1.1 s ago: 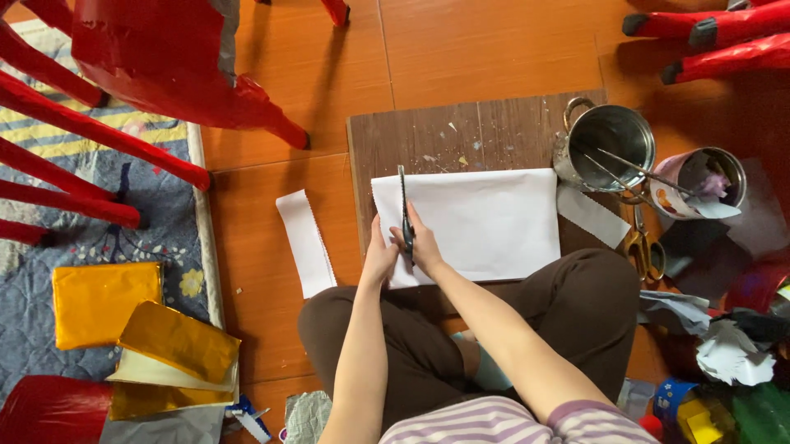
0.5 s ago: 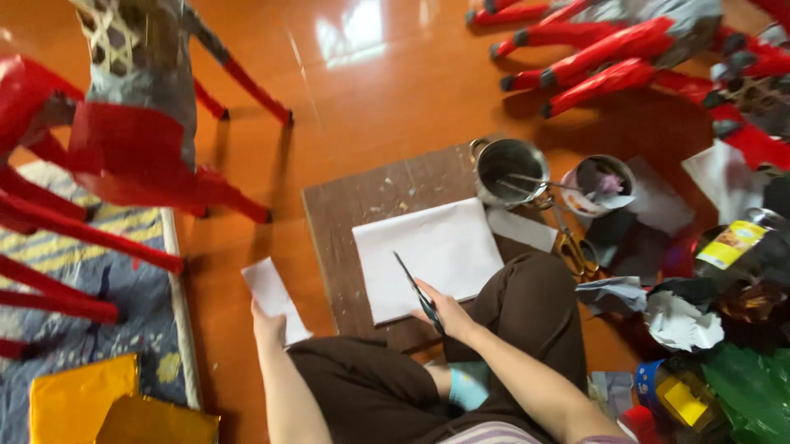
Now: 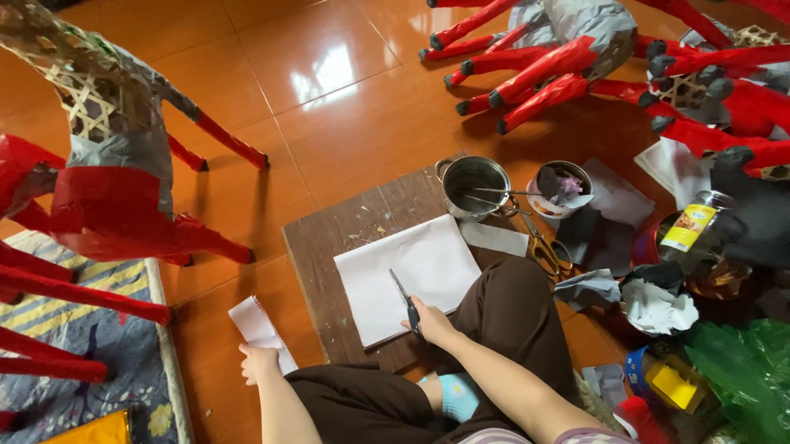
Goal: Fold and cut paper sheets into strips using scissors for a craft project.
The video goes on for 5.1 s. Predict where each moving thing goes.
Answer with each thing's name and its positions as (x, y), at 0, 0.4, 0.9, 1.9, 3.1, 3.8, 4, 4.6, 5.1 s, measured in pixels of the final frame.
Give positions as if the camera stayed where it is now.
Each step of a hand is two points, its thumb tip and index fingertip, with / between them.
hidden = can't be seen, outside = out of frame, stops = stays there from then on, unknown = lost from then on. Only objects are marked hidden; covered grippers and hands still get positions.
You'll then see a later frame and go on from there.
black-handled pinking scissors: (409, 306) (406, 307) (400, 296) (400, 296) (399, 320) (391, 355) (393, 352) (387, 336) (386, 336)
folded white paper sheets: (407, 277) (407, 277) (393, 269) (398, 264) (380, 259) stops
left hand: (271, 356)/(244, 344) (314, 318)/(300, 312) (353, 313)/(340, 313) (371, 311)/(358, 302) (364, 318)/(344, 310) (366, 316)/(345, 308) stops
right hand: (401, 325)/(409, 301) (398, 326)/(407, 305) (396, 318)/(404, 298) (396, 316)/(403, 291) (393, 342)/(396, 318) (393, 355)/(396, 348) (396, 359)/(395, 352) (383, 345)/(384, 342) (377, 352)/(379, 347)

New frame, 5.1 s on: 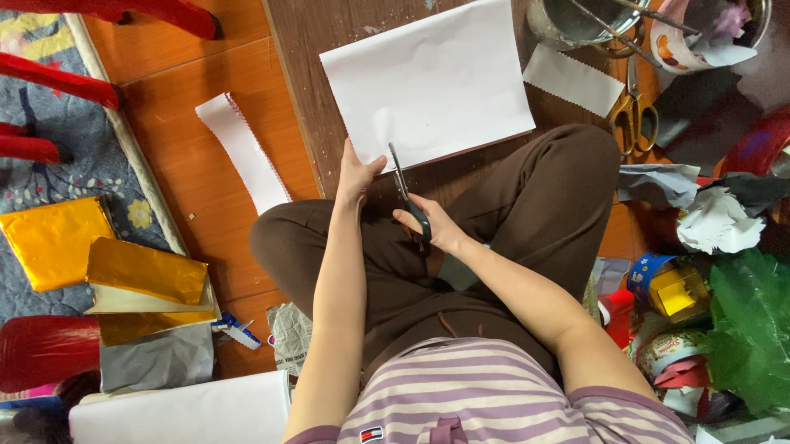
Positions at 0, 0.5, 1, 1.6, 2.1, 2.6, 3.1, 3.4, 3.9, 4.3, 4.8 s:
black-handled pinking scissors: (406, 197) (403, 187) (403, 201) (397, 180) (390, 167) (386, 150) (381, 125) (382, 130) (449, 140) (451, 134) (452, 129)
folded white paper sheets: (428, 84) (431, 92) (431, 117) (431, 115) (440, 119) (443, 118) (450, 121) stops
white paper strip: hidden hidden hidden hidden (368, 133) (368, 138) (368, 132) (346, 129) (240, 152) (241, 147) (234, 146)
left hand: (389, 162)/(362, 135) (390, 164)/(366, 137) (378, 160)/(348, 132) (380, 159)/(350, 130) (380, 160)/(352, 131) (379, 166)/(355, 135) (380, 161)/(353, 132) (359, 156)/(324, 128) (258, 175)/(219, 149) (257, 168)/(225, 149) (252, 171)/(227, 164)
right hand: (392, 216)/(395, 205) (383, 198)/(391, 189) (391, 207)/(394, 199) (383, 192)/(390, 175) (372, 180)/(385, 142) (368, 164)/(384, 128) (357, 135)/(374, 97) (363, 142)/(377, 104) (427, 156)/(455, 122) (430, 150)/(455, 117) (434, 144)/(459, 111)

